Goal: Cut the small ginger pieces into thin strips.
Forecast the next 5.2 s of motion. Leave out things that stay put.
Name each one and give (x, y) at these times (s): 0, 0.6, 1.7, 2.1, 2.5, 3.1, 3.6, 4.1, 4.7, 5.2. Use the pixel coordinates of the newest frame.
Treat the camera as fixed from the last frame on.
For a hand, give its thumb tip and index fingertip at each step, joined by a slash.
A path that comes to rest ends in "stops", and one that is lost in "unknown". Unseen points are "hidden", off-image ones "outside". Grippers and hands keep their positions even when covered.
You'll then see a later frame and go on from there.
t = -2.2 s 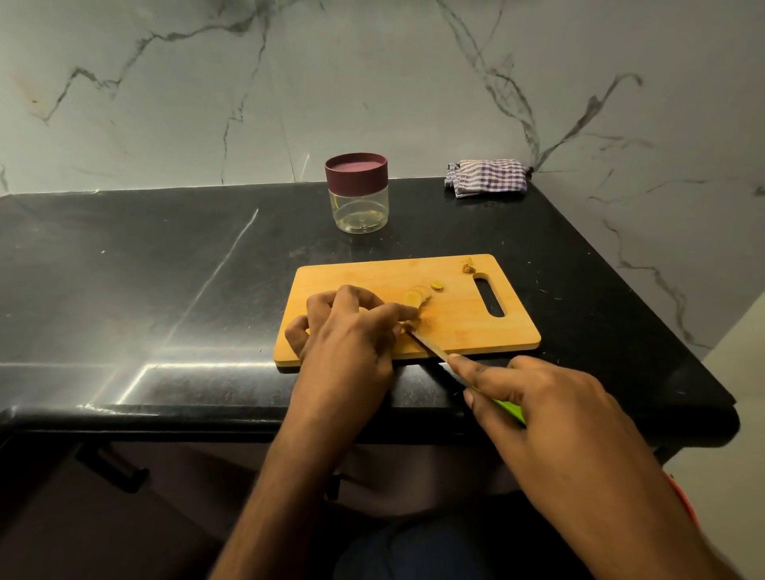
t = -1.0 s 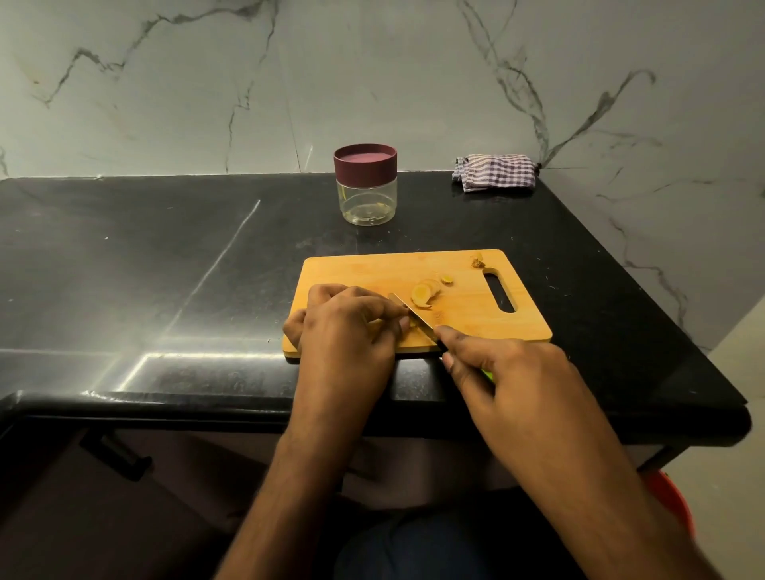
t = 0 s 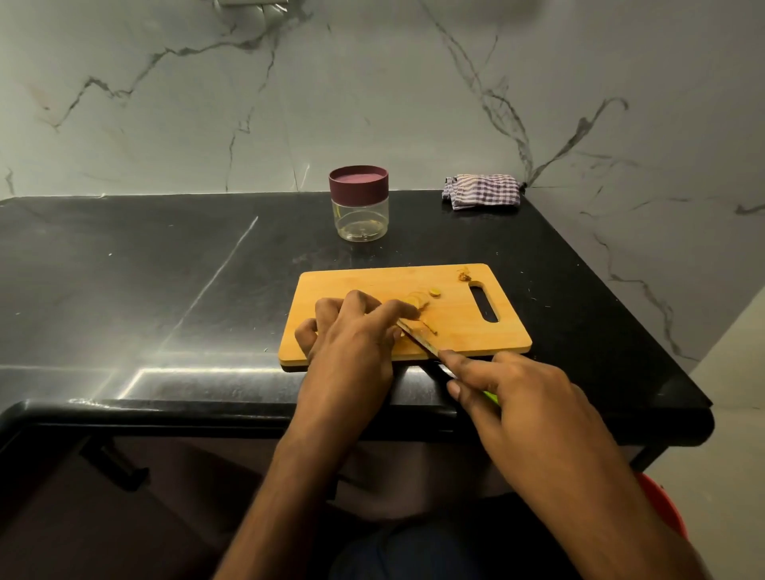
green-handled knife: (449, 364) (445, 366) (455, 368) (449, 362) (445, 370) (449, 379) (452, 376) (446, 364) (476, 357) (445, 357)
left hand: (399, 324)/(420, 304) (395, 326)/(398, 321) (397, 324)/(423, 311) (397, 328)/(396, 325) (395, 328)/(396, 324) (397, 324)/(395, 324) (397, 324)/(420, 320) (396, 322)/(421, 316) (396, 322)/(395, 316) (393, 322)/(391, 316)
right hand: (447, 373)/(430, 327) (439, 375)/(424, 333) (450, 373)/(433, 329) (446, 370)/(434, 325) (439, 377)/(427, 332) (445, 384)/(431, 345) (453, 384)/(438, 338) (444, 371)/(436, 337) (465, 356)/(458, 313) (446, 359)/(435, 326)

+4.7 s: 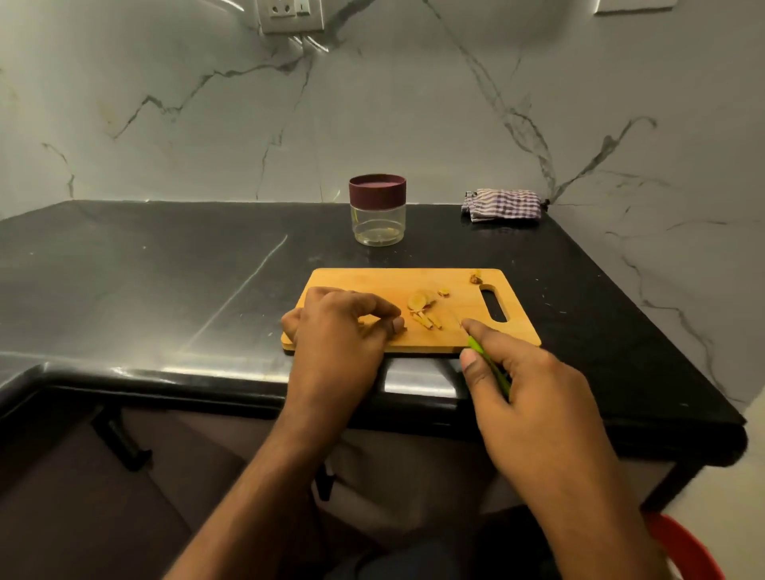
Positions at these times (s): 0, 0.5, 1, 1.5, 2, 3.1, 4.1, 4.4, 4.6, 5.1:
green-handled knife: (477, 347) (444, 345) (439, 362) (441, 363) (435, 355) (444, 355) (419, 349) (438, 382) (449, 375) (445, 363)
left hand: (400, 313)/(399, 307) (397, 314)/(396, 308) (399, 314)/(403, 313) (400, 314)/(401, 309) (400, 316)/(401, 310) (402, 316)/(404, 312) (401, 318)/(403, 316) (400, 315)/(401, 314) (402, 315)/(400, 308) (404, 313)/(421, 298)
right hand: (464, 344)/(461, 303) (444, 345)/(436, 314) (438, 366)/(428, 331) (436, 365)/(426, 329) (426, 352)/(418, 322) (439, 353)/(437, 317) (415, 339)/(413, 325) (434, 371)/(429, 335) (448, 373)/(449, 323) (442, 354)/(450, 314)

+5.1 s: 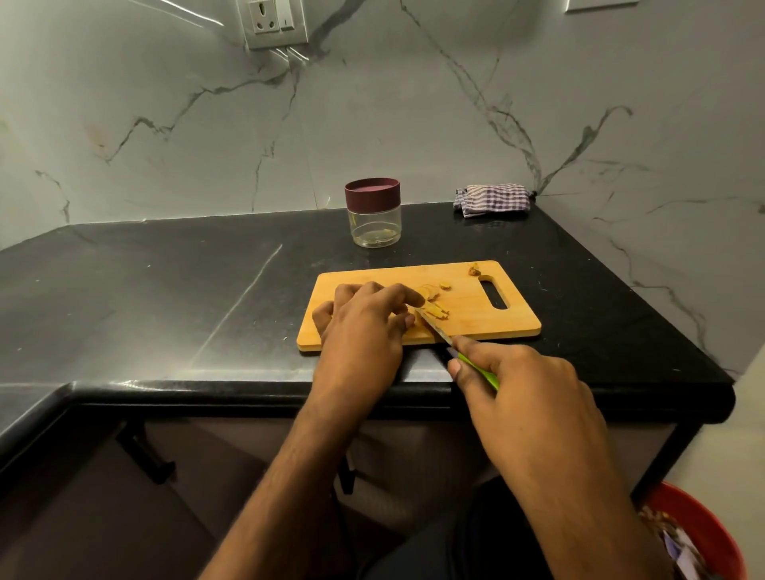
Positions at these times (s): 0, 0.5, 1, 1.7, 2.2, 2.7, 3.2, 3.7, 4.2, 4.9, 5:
green-handled knife: (455, 349) (445, 352) (451, 353) (459, 362) (455, 349) (463, 351) (449, 354) (446, 354) (436, 348) (458, 352) (457, 352)
left hand: (411, 307)/(426, 292) (407, 310)/(410, 303) (408, 311)/(410, 304) (411, 314)/(415, 309) (409, 313)/(442, 308) (409, 313)/(419, 290) (406, 310)/(412, 311) (412, 311)/(411, 309) (412, 311)/(415, 314) (412, 311)/(435, 305) (411, 311)/(440, 311)
right hand: (452, 341)/(456, 304) (446, 338)/(441, 311) (450, 341)/(441, 320) (455, 353)/(448, 324) (456, 343)/(455, 304) (458, 337)/(457, 304) (445, 345)/(432, 329) (446, 349)/(431, 306) (435, 345)/(424, 302) (455, 348)/(447, 301) (455, 347)/(447, 301)

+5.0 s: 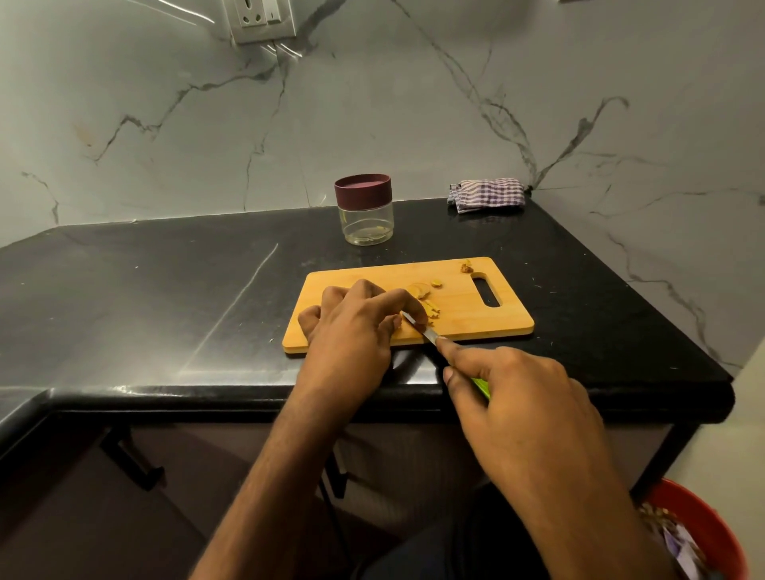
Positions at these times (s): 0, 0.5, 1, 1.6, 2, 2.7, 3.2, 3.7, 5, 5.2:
green-handled knife: (445, 353) (448, 348) (439, 357) (436, 358) (425, 351) (458, 349) (440, 357) (465, 348) (406, 345) (382, 344)
ginger slice cut into thin strips: (402, 321) (399, 319) (400, 318) (400, 317) (397, 319) (423, 311) (423, 311) (423, 311) (371, 318) (351, 317)
left hand: (400, 311)/(429, 310) (395, 312)/(399, 300) (398, 310)/(392, 300) (401, 311)/(383, 298) (399, 310)/(362, 287) (389, 308)/(365, 284) (390, 310)/(420, 308) (381, 307)/(399, 274) (348, 291)/(342, 284) (330, 317)/(335, 282)
right hand: (443, 348)/(435, 300) (442, 351)/(433, 309) (438, 356)/(426, 314) (435, 353)/(423, 311) (422, 346)/(411, 302) (455, 345)/(445, 297) (435, 358)/(422, 307) (453, 347)/(441, 301) (404, 348)/(399, 297) (375, 340)/(373, 293)

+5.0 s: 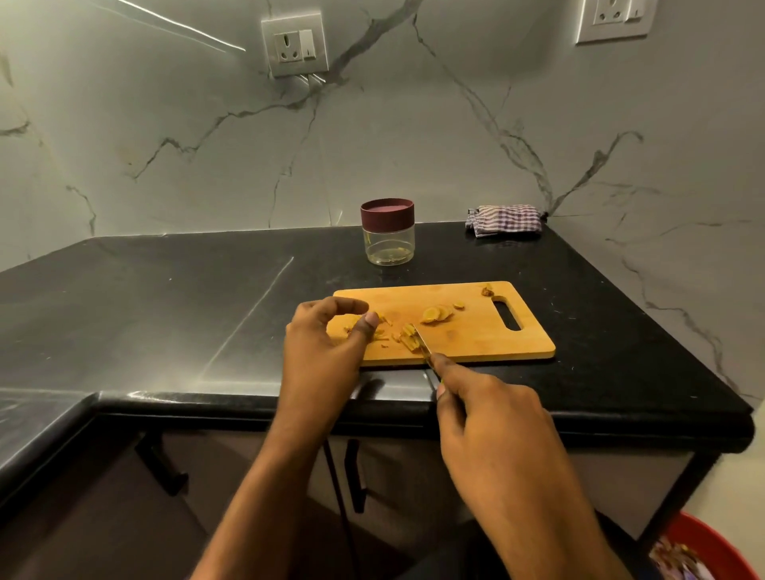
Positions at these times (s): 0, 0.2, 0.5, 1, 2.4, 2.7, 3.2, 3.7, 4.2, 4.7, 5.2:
green-handled knife: (436, 365) (412, 362) (415, 340) (434, 338) (472, 310) (474, 310) (467, 314) (468, 327) (467, 334) (470, 348) (465, 336)
ginger slice cut into thin strips: (408, 338) (387, 337) (382, 329) stops
round ginger slice: (433, 315) (433, 315) (433, 315) (433, 315) (425, 313) (423, 312) (418, 321) stops
left hand: (379, 311)/(373, 304) (360, 335)/(366, 301) (390, 340)/(372, 298) (390, 319)/(369, 295) (438, 313)/(433, 290) (437, 315)/(431, 300) (423, 313)/(424, 306) (422, 308)/(419, 303) (424, 331)/(419, 333) (427, 329)/(413, 337) (400, 317)/(393, 320)
right hand: (435, 368)/(430, 318) (407, 358)/(404, 314) (412, 341)/(403, 294) (433, 339)/(421, 305) (474, 313)/(470, 281) (476, 310)/(472, 282) (468, 315)/(465, 285) (467, 332)/(464, 296) (467, 340)/(462, 305) (466, 352)/(459, 317) (462, 340)/(459, 305)

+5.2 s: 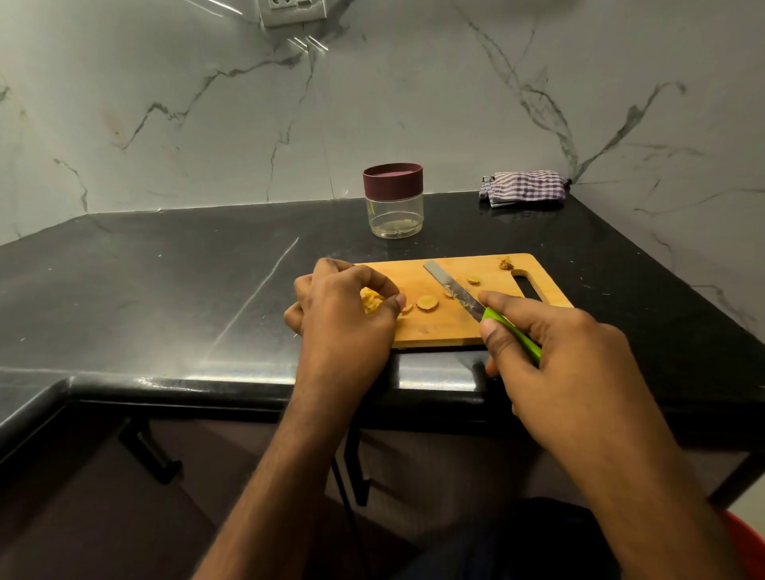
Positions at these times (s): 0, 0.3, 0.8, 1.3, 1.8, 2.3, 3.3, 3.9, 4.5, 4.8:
green-handled knife: (484, 313) (488, 318) (484, 338) (487, 340) (469, 337) (489, 360) (456, 339) (486, 337) (483, 341) (478, 339)
round ginger slice: (427, 303) (429, 306) (437, 315) (435, 314) (437, 314) stops
left hand: (406, 292)/(398, 296) (435, 300)/(421, 276) (443, 302)/(424, 294) (438, 306)/(437, 307) (438, 307)/(437, 307) (439, 307)/(437, 305) (413, 283)/(404, 270) (435, 303)/(429, 293) (442, 308)/(432, 311) (445, 311)/(433, 320)
right hand: (480, 318)/(476, 277) (483, 320)/(479, 282) (481, 335)/(466, 297) (481, 336)/(463, 294) (464, 328)/(452, 290) (478, 350)/(462, 309) (447, 367)/(415, 292) (479, 326)/(467, 283) (480, 331)/(465, 292) (473, 331)/(459, 293)

